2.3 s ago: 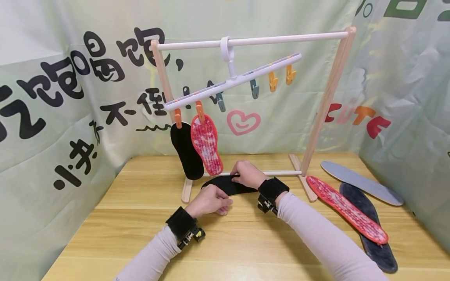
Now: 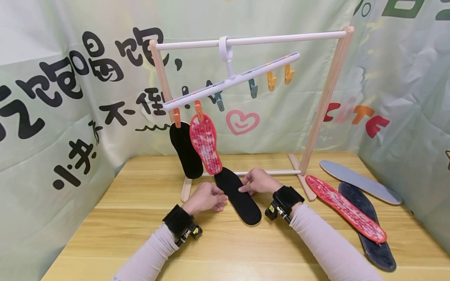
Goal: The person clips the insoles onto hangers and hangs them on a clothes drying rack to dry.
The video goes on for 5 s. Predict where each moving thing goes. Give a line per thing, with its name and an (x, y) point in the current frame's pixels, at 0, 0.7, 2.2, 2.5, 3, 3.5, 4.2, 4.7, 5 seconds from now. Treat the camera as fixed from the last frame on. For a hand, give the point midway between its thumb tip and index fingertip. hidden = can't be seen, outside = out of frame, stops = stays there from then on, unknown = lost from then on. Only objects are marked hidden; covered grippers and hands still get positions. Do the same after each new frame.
black insole: (238, 197) (237, 197) (237, 190) (236, 188) (233, 186) (231, 185) stops
left hand: (230, 199) (231, 196) (232, 189) (231, 186) (230, 185) (227, 184) stops
right hand: (245, 190) (246, 191) (248, 185) (247, 184) (245, 182) stops

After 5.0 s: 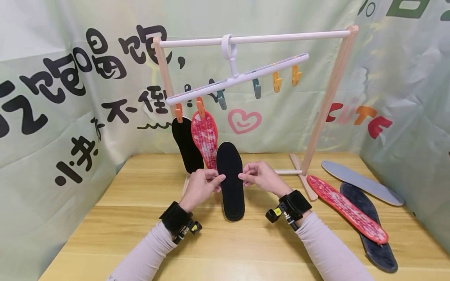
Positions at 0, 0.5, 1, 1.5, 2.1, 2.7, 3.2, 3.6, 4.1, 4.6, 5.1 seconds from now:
black insole: (231, 181) (232, 180) (230, 176) (228, 172) (230, 169) (230, 165) (229, 163) (228, 160) (228, 157) (227, 155) (227, 153)
left hand: (227, 181) (228, 180) (225, 176) (224, 173) (225, 170) (225, 166) (224, 165) (224, 161) (223, 159) (222, 156) (222, 154)
right hand: (245, 178) (244, 176) (247, 162) (246, 137) (233, 113) (224, 96) (219, 96) stops

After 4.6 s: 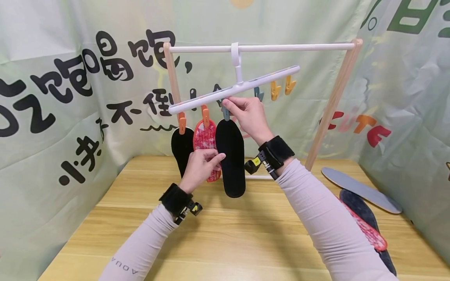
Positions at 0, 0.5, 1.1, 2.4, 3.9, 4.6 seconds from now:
black insole: (231, 158) (231, 157) (232, 155) (231, 153) (227, 149) (229, 142)
right hand: (226, 101) (227, 101) (227, 102) (227, 102) (234, 112) (245, 121)

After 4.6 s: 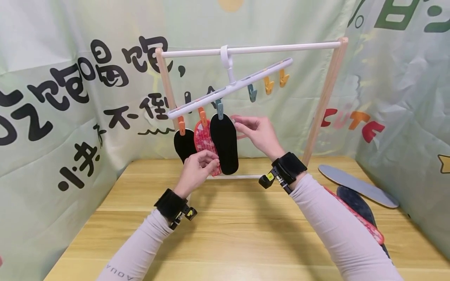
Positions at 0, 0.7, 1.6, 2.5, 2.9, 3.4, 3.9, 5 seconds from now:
light blue-gray insole: (359, 185) (359, 185) (359, 185) (359, 185) (359, 185) (354, 180) (352, 179) (348, 193)
left hand: (222, 161) (238, 166) (264, 171) (288, 170) (298, 178) (312, 189) (319, 194) (321, 196)
right hand: (238, 122) (251, 133) (281, 146) (322, 164) (342, 166) (352, 174) (352, 180) (340, 186)

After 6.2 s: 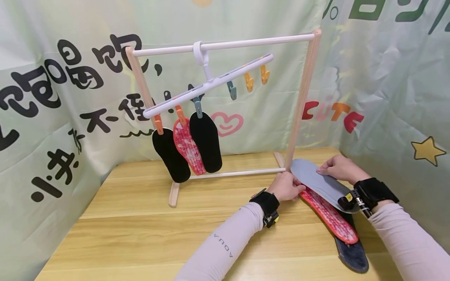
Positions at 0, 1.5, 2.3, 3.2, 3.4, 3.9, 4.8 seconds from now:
light blue-gray insole: (324, 186) (308, 195) (303, 198) (296, 202) (293, 202) (288, 199) (273, 192)
left hand: (308, 189) (299, 188) (296, 189) (289, 191) (287, 191) (282, 189) (268, 185)
right hand: (324, 173) (317, 183) (314, 187) (307, 191) (305, 191) (300, 188) (286, 182)

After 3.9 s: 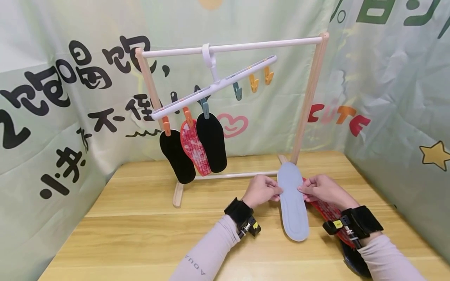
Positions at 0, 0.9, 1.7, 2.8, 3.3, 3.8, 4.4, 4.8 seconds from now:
light blue-gray insole: (292, 201) (278, 194) (268, 189) (259, 184) (257, 182) (254, 179) (252, 177) (252, 173)
left hand: (287, 192) (272, 187) (262, 182) (253, 178) (251, 176) (249, 174) (248, 171) (246, 168)
right hand: (305, 191) (291, 185) (281, 180) (271, 175) (268, 173) (266, 172) (265, 169) (264, 164)

